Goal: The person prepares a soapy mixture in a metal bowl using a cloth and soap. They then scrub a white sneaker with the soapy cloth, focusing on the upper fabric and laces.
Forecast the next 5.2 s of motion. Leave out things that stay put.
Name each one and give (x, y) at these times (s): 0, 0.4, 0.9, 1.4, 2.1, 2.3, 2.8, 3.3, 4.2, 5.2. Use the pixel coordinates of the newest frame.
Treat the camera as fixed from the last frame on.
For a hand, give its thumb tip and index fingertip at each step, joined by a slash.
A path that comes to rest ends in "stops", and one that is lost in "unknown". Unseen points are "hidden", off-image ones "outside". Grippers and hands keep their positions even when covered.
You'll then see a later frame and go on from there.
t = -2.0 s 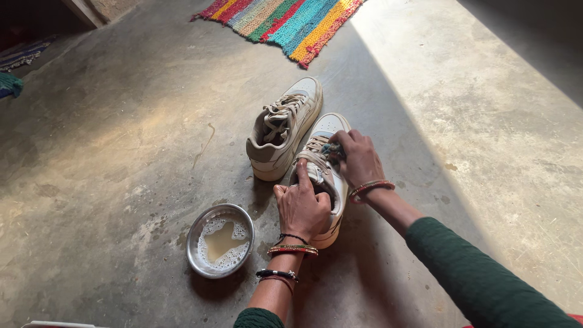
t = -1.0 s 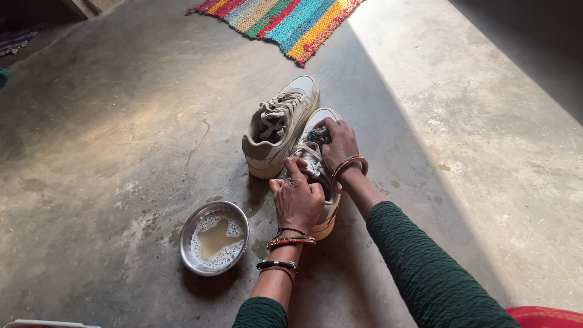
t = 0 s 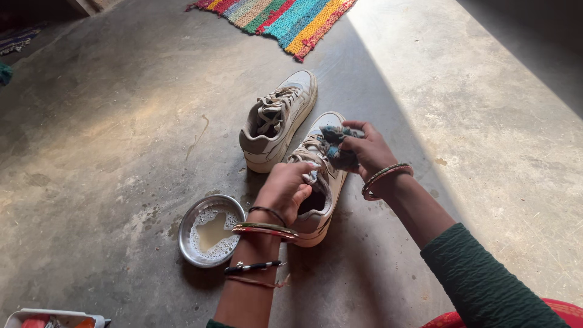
small blue-green cloth: (341, 145) (303, 177) (301, 151) (304, 149) (306, 158) (302, 166) (299, 160) (299, 147) (303, 175) (324, 138)
left hand: (311, 165)/(313, 167) (290, 163)/(307, 162) (287, 165)/(299, 161) (284, 161)/(303, 156) (295, 162)/(305, 155) (287, 162)/(299, 156) (286, 161)/(299, 157) (287, 163)/(299, 156) (285, 163)/(300, 158) (303, 156)/(313, 154)
right hand: (341, 144)/(343, 127) (308, 185)/(296, 162) (301, 151)/(303, 137) (312, 146)/(303, 134) (312, 155)/(309, 145) (307, 170)/(302, 157) (306, 163)/(299, 147) (303, 141)/(307, 137) (308, 177)/(302, 164) (333, 144)/(327, 129)

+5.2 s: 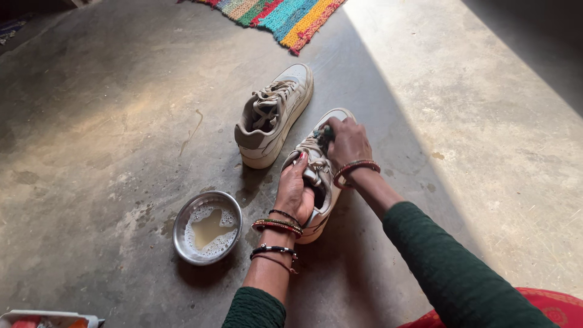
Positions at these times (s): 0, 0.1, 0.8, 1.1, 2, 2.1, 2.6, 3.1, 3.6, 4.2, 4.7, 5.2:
small blue-green cloth: (325, 136) (330, 149) (328, 179) (352, 161) (340, 158) (338, 167) (342, 158) (332, 181) (340, 177) (354, 164) (359, 150) (337, 166)
left hand: (304, 154)/(314, 152) (304, 155)/(315, 154) (321, 167)/(323, 160) (319, 161)/(323, 159) (319, 160)/(322, 155) (319, 161)/(322, 155) (310, 156)/(318, 155) (310, 157)/(320, 158) (311, 160)/(319, 157) (310, 160)/(316, 157) (312, 161)/(319, 162) (313, 160)/(321, 161)
right hand: (334, 141)/(329, 127) (332, 151)/(329, 139) (340, 195)/(334, 169) (362, 172)/(360, 149) (353, 169)/(351, 148) (347, 175)/(346, 153) (356, 166)/(353, 143) (343, 194)/(335, 171) (351, 189)/(347, 165) (364, 173)/(360, 151) (368, 156)/(362, 135) (347, 177)/(342, 157)

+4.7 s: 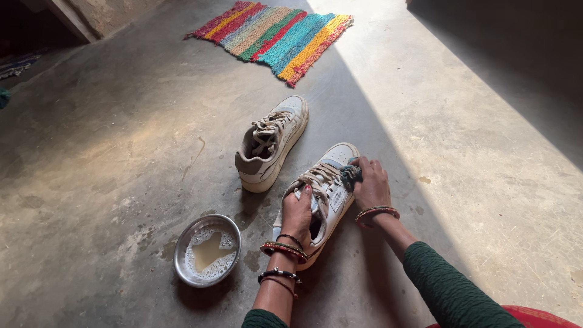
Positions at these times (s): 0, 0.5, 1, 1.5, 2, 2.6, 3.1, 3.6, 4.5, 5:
white and beige sneaker: (319, 197) (317, 197) (318, 202) (311, 198) (303, 205) (304, 205) (301, 202) (291, 202) (294, 202) (296, 201)
small blue-green cloth: (350, 175) (330, 191) (364, 173) (308, 219) (309, 168) (322, 159) (309, 209) (289, 219) (287, 215) (282, 191)
left hand: (307, 186)/(314, 187) (308, 185)/(315, 186) (331, 242)/(303, 216) (288, 203)/(282, 214) (281, 203)/(275, 214) (278, 204)/(274, 213) (273, 204)/(272, 214) (262, 205)/(260, 215) (263, 204)/(263, 218) (263, 208)/(263, 219)
right hand: (358, 181)/(353, 161) (340, 201)/(335, 181) (372, 171)/(375, 158) (315, 236)/(303, 210) (307, 175)/(309, 160) (331, 163)/(324, 146) (312, 215)/(308, 198) (295, 229)/(287, 218) (292, 218)/(287, 209) (282, 207)/(279, 199)

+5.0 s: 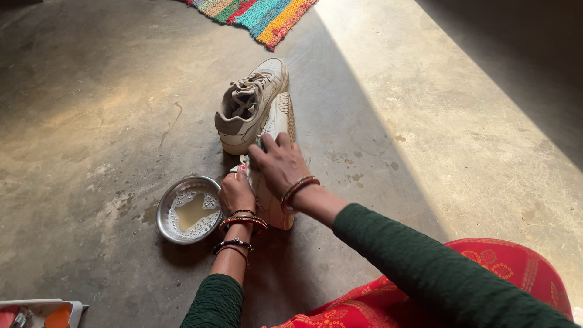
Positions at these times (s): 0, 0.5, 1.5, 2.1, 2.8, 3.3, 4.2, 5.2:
small blue-green cloth: (259, 146) (266, 106) (261, 176) (256, 142) (259, 146) (268, 110) (265, 147) (273, 145)
left hand: (241, 167)/(242, 179) (239, 168)/(241, 178) (236, 167)/(240, 179) (235, 167)/(238, 177) (235, 167)/(238, 177) (235, 168)/(238, 178) (234, 169)/(239, 179) (246, 163)/(256, 187)
right hand: (259, 161)/(256, 154) (267, 119)/(264, 111) (273, 183)/(262, 174) (263, 154)/(255, 146) (266, 157)/(261, 146) (267, 116)/(266, 109) (270, 152)/(262, 146) (279, 150)/(272, 143)

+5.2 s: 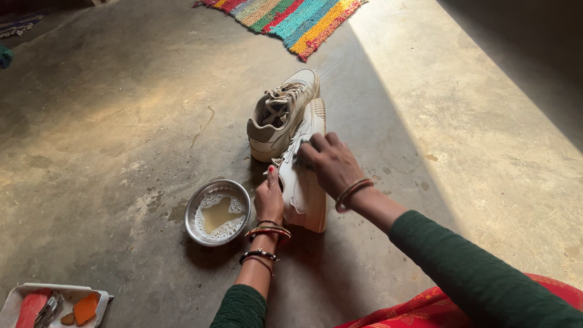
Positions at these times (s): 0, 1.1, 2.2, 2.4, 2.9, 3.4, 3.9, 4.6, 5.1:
white and beige sneaker: (303, 166) (312, 145) (312, 142) (316, 155) (309, 159) (310, 164) stops
small blue-green cloth: (305, 153) (327, 140) (343, 154) (338, 155) (295, 157) (310, 148) (334, 137) (337, 137) (347, 132)
left hand: (273, 169)/(280, 193) (327, 181)/(317, 181) (330, 180)/(318, 175) (296, 197)/(298, 181) (279, 146)/(297, 145) (285, 146)/(301, 147) (287, 141)/(305, 144) (305, 151)/(308, 151) (306, 150)/(309, 151)
right hand: (310, 159)/(304, 151) (330, 144)/(323, 131) (341, 153)/(340, 142) (339, 157)/(340, 143) (297, 159)/(296, 144) (318, 157)/(313, 139) (340, 145)/(342, 130) (341, 145)/(346, 130) (355, 143)/(355, 126)

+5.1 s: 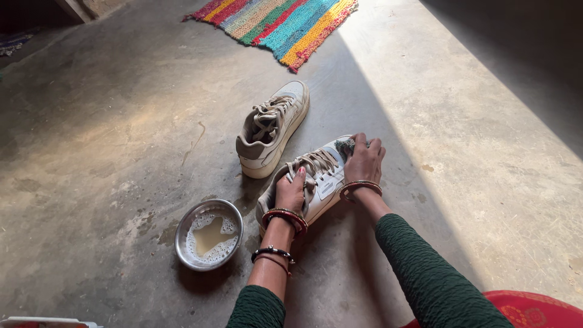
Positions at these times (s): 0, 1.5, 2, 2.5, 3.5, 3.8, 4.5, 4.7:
small blue-green cloth: (345, 147) (355, 148) (345, 154) (348, 161) (345, 171) (350, 141) (340, 146) (336, 167)
left hand: (304, 167)/(307, 167) (301, 169)/(307, 172) (300, 171)/(302, 177) (304, 170)/(306, 178) (300, 171)/(301, 178) stops
right hand: (354, 157)/(354, 140) (359, 155)/(359, 141) (349, 159)/(348, 145) (355, 164)/(343, 156) (349, 172)/(346, 161) (355, 144)/(353, 133) (347, 155)/(344, 141) (338, 171)/(340, 160)

